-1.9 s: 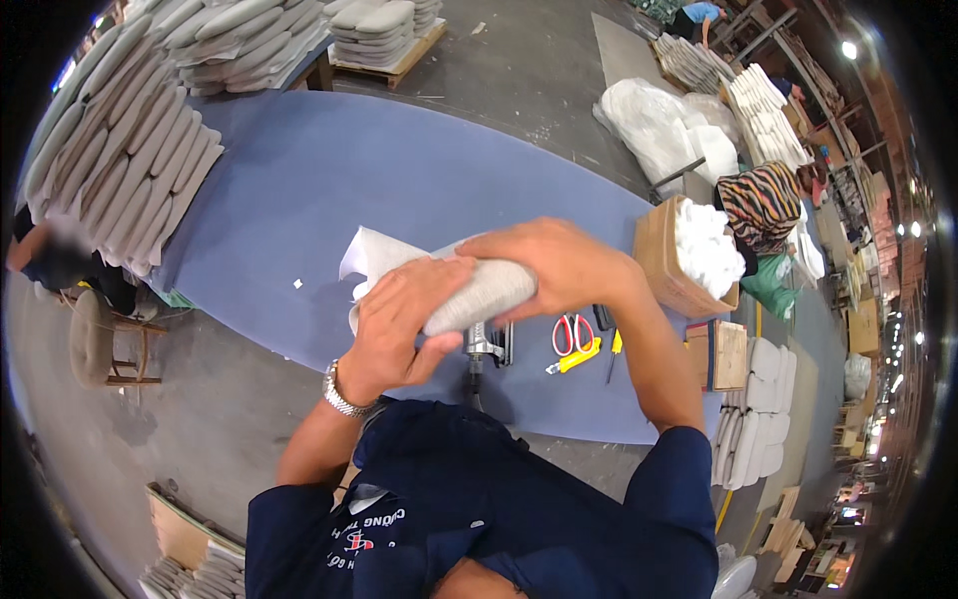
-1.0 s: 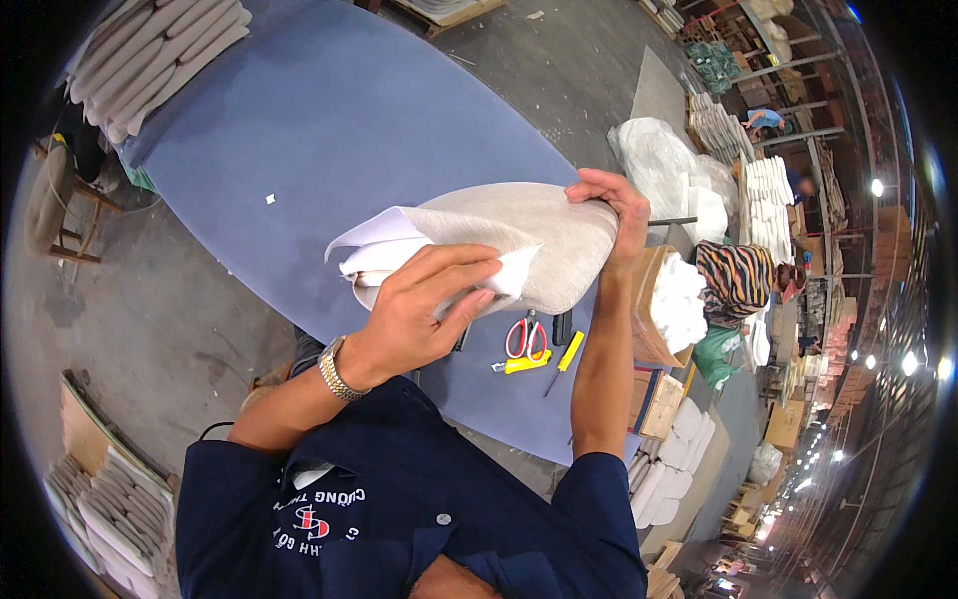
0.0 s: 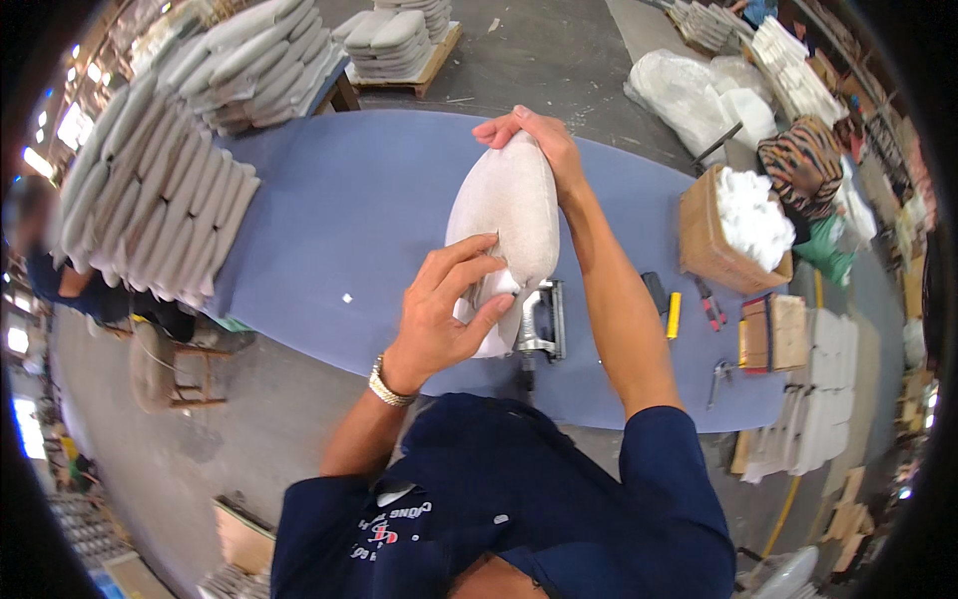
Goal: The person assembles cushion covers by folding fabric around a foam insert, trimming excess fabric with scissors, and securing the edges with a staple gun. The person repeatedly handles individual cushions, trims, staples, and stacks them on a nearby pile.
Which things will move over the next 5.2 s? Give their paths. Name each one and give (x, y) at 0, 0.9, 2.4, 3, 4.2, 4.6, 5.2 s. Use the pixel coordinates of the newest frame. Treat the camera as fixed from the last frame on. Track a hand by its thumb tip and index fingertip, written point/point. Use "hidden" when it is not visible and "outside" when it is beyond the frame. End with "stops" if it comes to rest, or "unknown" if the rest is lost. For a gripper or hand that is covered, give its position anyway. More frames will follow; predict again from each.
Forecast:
grey fabric-covered cushion: (504, 232) (430, 254) (455, 353) (452, 350) (451, 343) (390, 249) (394, 279)
red and white scissors: (621, 312) (621, 312) (621, 312) (621, 312) (612, 306) (615, 307) (590, 300)
left hand: (499, 295)/(501, 253) (428, 324)/(398, 271) (457, 364)/(439, 319) (442, 366)/(432, 319) (521, 249)/(503, 270) (345, 125)/(343, 186) (386, 285)/(375, 227)
right hand: (522, 109)/(496, 144) (477, 102)/(433, 124) (488, 296)/(498, 299) (495, 301)/(490, 313) (599, 337)/(613, 318) (607, 332)/(618, 316) (573, 317)/(581, 293)

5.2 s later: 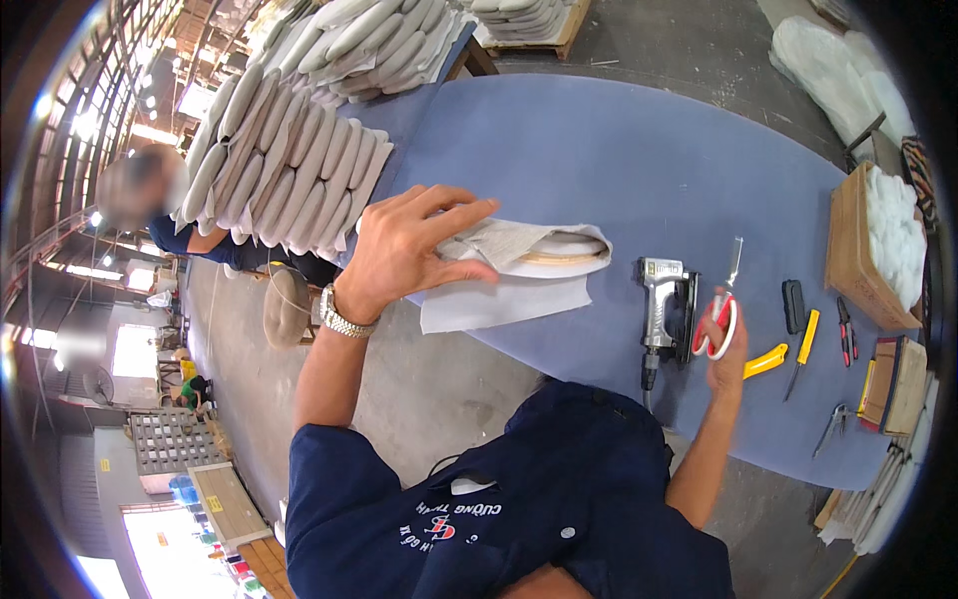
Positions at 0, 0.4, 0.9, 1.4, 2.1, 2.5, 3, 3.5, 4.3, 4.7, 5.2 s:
grey fabric-covered cushion: (501, 262) (504, 255) (476, 257) (472, 259) (479, 253) (477, 252) (474, 247) (474, 245) (472, 241) (473, 239) (468, 244)
red and white scissors: (724, 304) (593, 321) (521, 277) (515, 276) (520, 285) (511, 277) (511, 270) (510, 271) (503, 270) (502, 268) (524, 264)
left hand: (493, 268)/(484, 206) (443, 230)/(434, 227) (433, 240)/(418, 247) (447, 241)/(425, 248) (446, 233)/(427, 244) (437, 223)/(421, 238) (438, 211)/(421, 237) (436, 206)/(428, 231) (428, 197)/(418, 230) (433, 191)/(423, 222) (409, 139)/(430, 166)
right hand: (704, 319)/(718, 292) (577, 358)/(587, 310) (514, 327)/(525, 276) (505, 326)/(511, 281) (506, 317)/(520, 285) (506, 325)/(518, 277) (502, 317)/(511, 272) (496, 314)/(506, 272) (493, 313)/(505, 271) (490, 304)/(504, 265) (500, 296)/(509, 258)

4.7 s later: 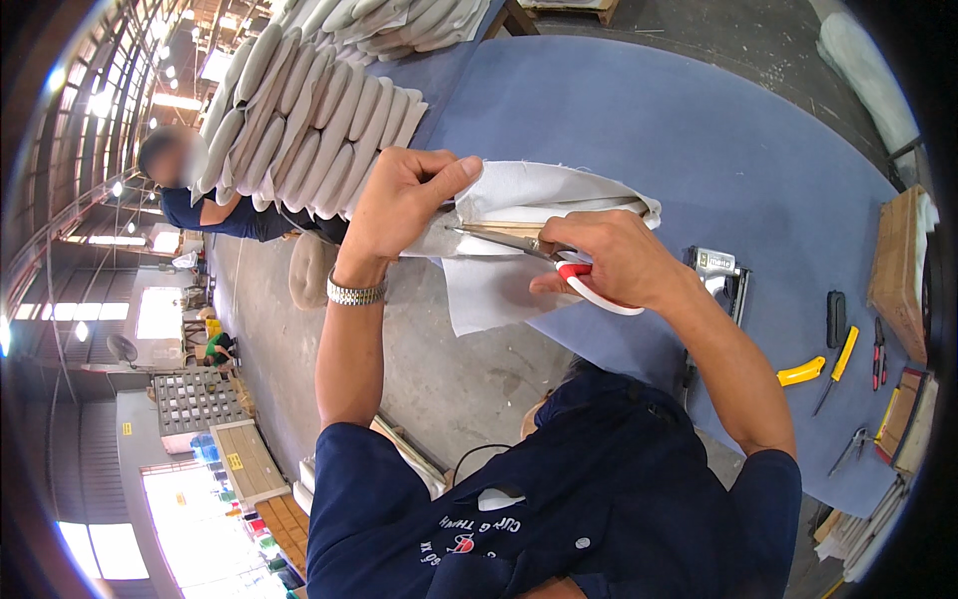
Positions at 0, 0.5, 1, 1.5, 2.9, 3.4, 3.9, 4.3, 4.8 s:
grey fabric-covered cushion: (524, 222) (519, 230) (536, 194) (538, 198) (637, 342) (629, 343) (613, 325) stops
red and white scissors: (554, 256) (579, 254) (736, 259) (768, 310) stops
left hand: (479, 164)/(465, 199) (452, 104)/(476, 134) (447, 36)/(483, 84) (531, 30)/(535, 102) (668, 276)/(677, 259) (680, 263)/(691, 253) (671, 257)/(686, 247) (676, 263)/(688, 256) (666, 295)/(680, 250)
right hand: (538, 295)/(555, 251) (551, 290)/(561, 245) (723, 270)/(742, 252) (642, 241)/(656, 178) (693, 311)/(686, 314) (704, 298)/(709, 283) (697, 279)/(712, 252) (693, 284)/(710, 258) (689, 276)/(707, 248)

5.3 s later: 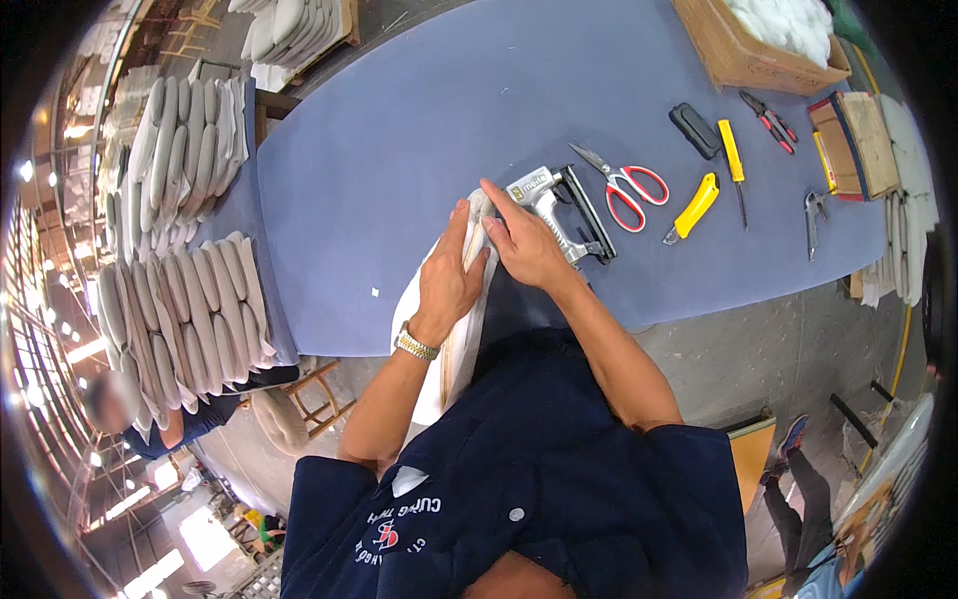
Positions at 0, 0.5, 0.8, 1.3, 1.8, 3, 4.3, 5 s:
grey fabric-covered cushion: (454, 307) (456, 303) (457, 299) (455, 298) (451, 295) (450, 274) (475, 309) (507, 309)
silver pneumatic staple gun: (560, 213) (557, 210) (559, 212) (544, 235) (527, 245) (509, 228) (612, 269) (605, 285)
left hand: (485, 253)/(462, 201) (487, 254)/(471, 219) (490, 252)/(475, 220) (484, 256)/(474, 223) (483, 259)/(475, 224) (482, 253)/(467, 211) (520, 257)/(506, 231) (451, 384)/(461, 378)
right hand: (490, 221)/(488, 186) (543, 234)/(554, 197) (545, 241)/(546, 190) (543, 259)/(546, 224) (526, 279)/(524, 235) (514, 270)/(505, 218) (599, 293)/(598, 253) (511, 231)/(508, 213)

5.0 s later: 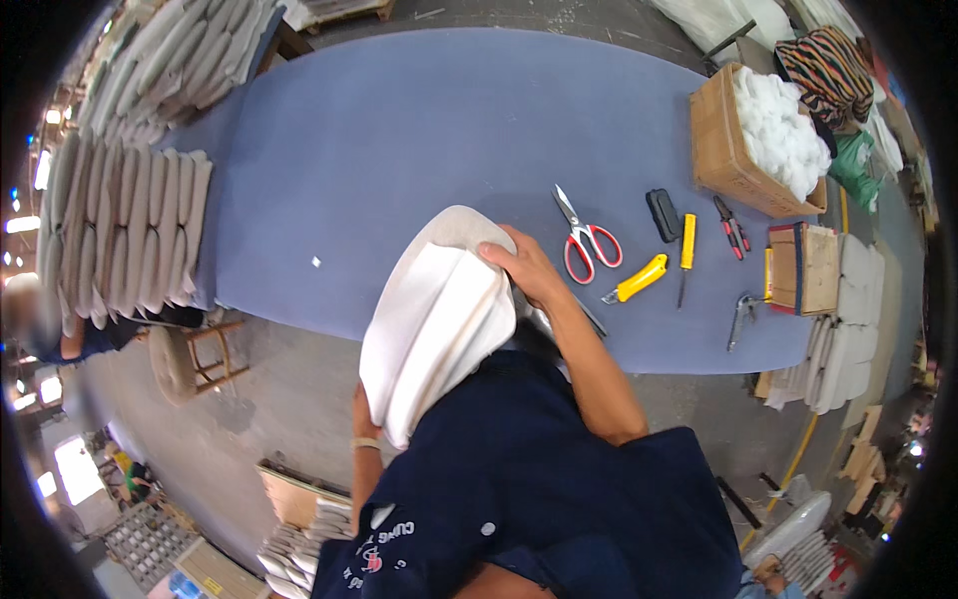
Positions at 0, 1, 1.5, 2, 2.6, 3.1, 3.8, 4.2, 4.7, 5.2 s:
grey fabric-covered cushion: (439, 317) (431, 246) (368, 263) (325, 247) (362, 262) (379, 276) (322, 278) (338, 297) (319, 283) (336, 300)
yellow-handled screwdriver: (687, 252) (687, 252) (687, 236) (722, 179) (675, 104) (364, 188) (605, 126) (612, 198) (650, 234) (624, 282)
left hand: (358, 375)/(367, 372) (399, 256)/(357, 181) (373, 304)/(334, 190) (342, 258)/(282, 194) (374, 261)/(311, 228) (386, 268)/(331, 239) (322, 287)/(290, 241) (360, 293)/(309, 242) (327, 236)/(288, 206) (386, 240)/(339, 217)
right hand: (480, 245)/(478, 229) (524, 201)/(493, 176) (678, 239)/(688, 231) (717, 188)/(723, 175) (732, 125)/(675, 50) (450, 149)/(439, 126) (686, 111)/(592, 50) (684, 175)/(587, 93) (631, 225)/(654, 213) (629, 187)/(615, 156)

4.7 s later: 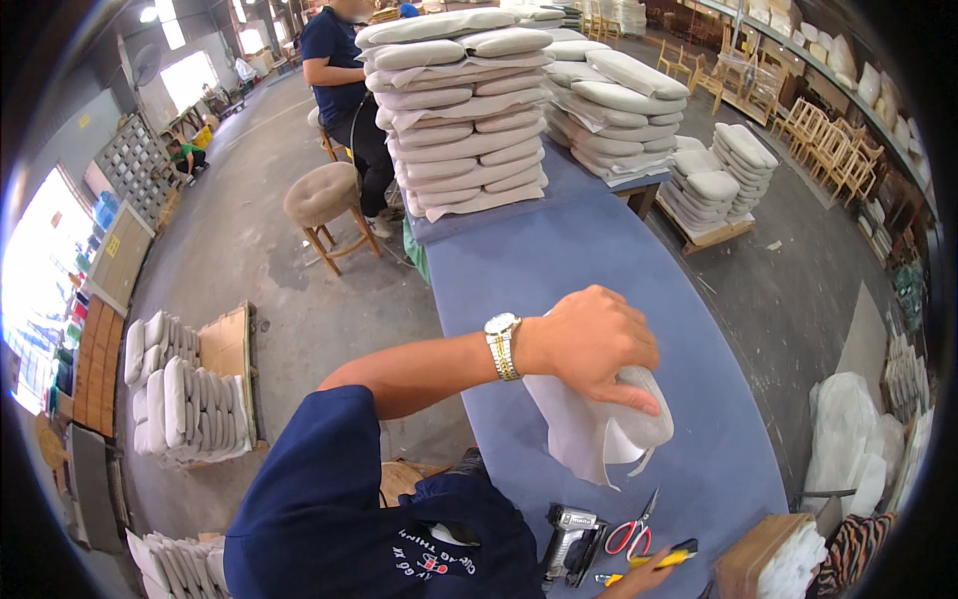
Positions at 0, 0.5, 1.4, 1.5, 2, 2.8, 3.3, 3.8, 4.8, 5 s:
grey fabric-covered cushion: (602, 416) (601, 435) (633, 369) (640, 375) (627, 443) (619, 362) (610, 370) (568, 364) (530, 341) (535, 353)
yellow-handled screwdriver: (669, 560) (634, 567) stops
left hand: (646, 415)/(638, 368) (665, 452)/(654, 412) (619, 334)/(635, 310) (610, 356)/(623, 328) (582, 352)/(594, 339) (556, 318)/(565, 356) (576, 297)/(586, 323) (591, 255)/(595, 271) (584, 238)/(582, 281) (581, 243)/(581, 287)
right hand: (666, 546)/(680, 552) (705, 526)/(713, 505) (609, 390)/(692, 355) (619, 402)/(696, 364) (644, 455)/(686, 439) (634, 394)/(646, 391) (641, 419)/(636, 412) (559, 417)/(532, 410) (556, 353)/(567, 353) (556, 384)/(565, 385)

